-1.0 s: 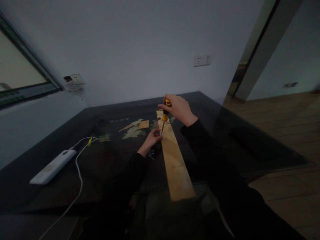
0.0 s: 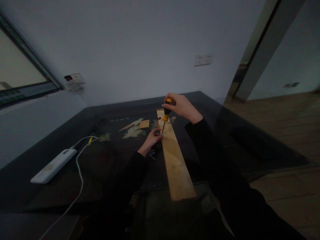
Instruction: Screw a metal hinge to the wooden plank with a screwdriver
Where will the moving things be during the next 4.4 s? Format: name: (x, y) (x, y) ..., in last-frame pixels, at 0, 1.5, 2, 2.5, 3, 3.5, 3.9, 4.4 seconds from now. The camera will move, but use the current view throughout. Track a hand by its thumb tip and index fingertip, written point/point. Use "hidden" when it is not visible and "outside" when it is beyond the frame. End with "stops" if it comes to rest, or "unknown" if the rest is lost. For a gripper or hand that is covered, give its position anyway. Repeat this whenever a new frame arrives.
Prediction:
right hand: (164, 106)/(165, 104) (166, 107)/(165, 102) (162, 105)/(166, 104) (167, 106)/(164, 103) (167, 108)/(161, 102) (163, 109)/(165, 106) (165, 113)/(163, 107) (163, 113)/(162, 106)

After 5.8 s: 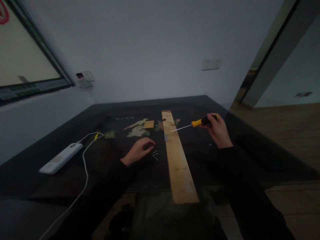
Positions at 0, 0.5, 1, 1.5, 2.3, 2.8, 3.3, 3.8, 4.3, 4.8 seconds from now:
yellow and black screwdriver: (196, 123) (198, 123) (198, 123) (197, 124) (197, 124) (197, 124) (196, 124) (191, 126) stops
small metal screw: (155, 158) (155, 158) (157, 154) (155, 143) (164, 133) (168, 137) stops
left hand: (154, 147)/(155, 145) (155, 159)/(156, 156) (156, 154)/(155, 154) (153, 145)/(152, 144) (164, 133)/(163, 129) (168, 138)/(169, 137) stops
right hand: (208, 114)/(209, 115) (210, 116)/(211, 118) (209, 116)/(211, 118) (209, 116)/(211, 118) (209, 117)/(211, 118) (208, 116)/(210, 118) (208, 116)/(210, 118) (203, 119)/(204, 118) (201, 120)/(201, 119) (198, 119)/(201, 116)

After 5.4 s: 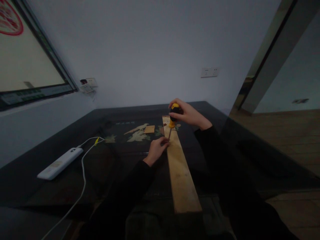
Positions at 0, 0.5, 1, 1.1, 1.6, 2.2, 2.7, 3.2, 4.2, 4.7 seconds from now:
left hand: (169, 144)/(169, 141) (169, 144)/(169, 141) (170, 144)/(170, 141) (170, 144)/(170, 141) (161, 140)/(163, 136) (168, 142)/(165, 140) stops
right hand: (170, 115)/(170, 109) (174, 115)/(172, 110) (172, 114)/(175, 111) (176, 117)/(174, 111) (180, 117)/(177, 113) (178, 117)/(177, 113) (176, 117)/(176, 113) (169, 112)/(174, 112) (176, 114)/(172, 113) (175, 114)/(173, 110)

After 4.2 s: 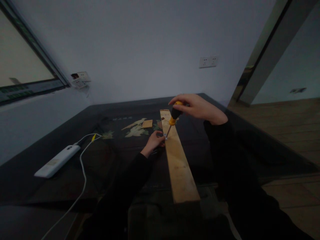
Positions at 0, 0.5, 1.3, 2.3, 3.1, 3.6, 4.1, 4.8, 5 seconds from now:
right hand: (173, 106)/(169, 105) (172, 106)/(170, 102) (175, 107)/(169, 104) (166, 105)/(173, 105) (171, 108)/(168, 100) (165, 107)/(167, 102) (166, 107)/(170, 105) (171, 106)/(168, 103) (167, 105)/(173, 104)

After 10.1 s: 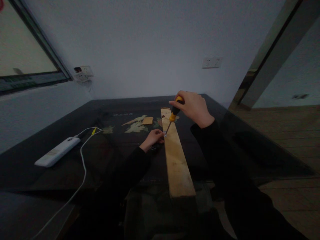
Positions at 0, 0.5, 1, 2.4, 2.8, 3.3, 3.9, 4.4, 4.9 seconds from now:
right hand: (170, 103)/(176, 102) (176, 104)/(173, 101) (176, 108)/(169, 98) (175, 109)/(171, 105) (171, 102)/(178, 104) (172, 104)/(176, 105) (174, 107)/(173, 107) (177, 110)/(172, 107) (171, 106)/(174, 105)

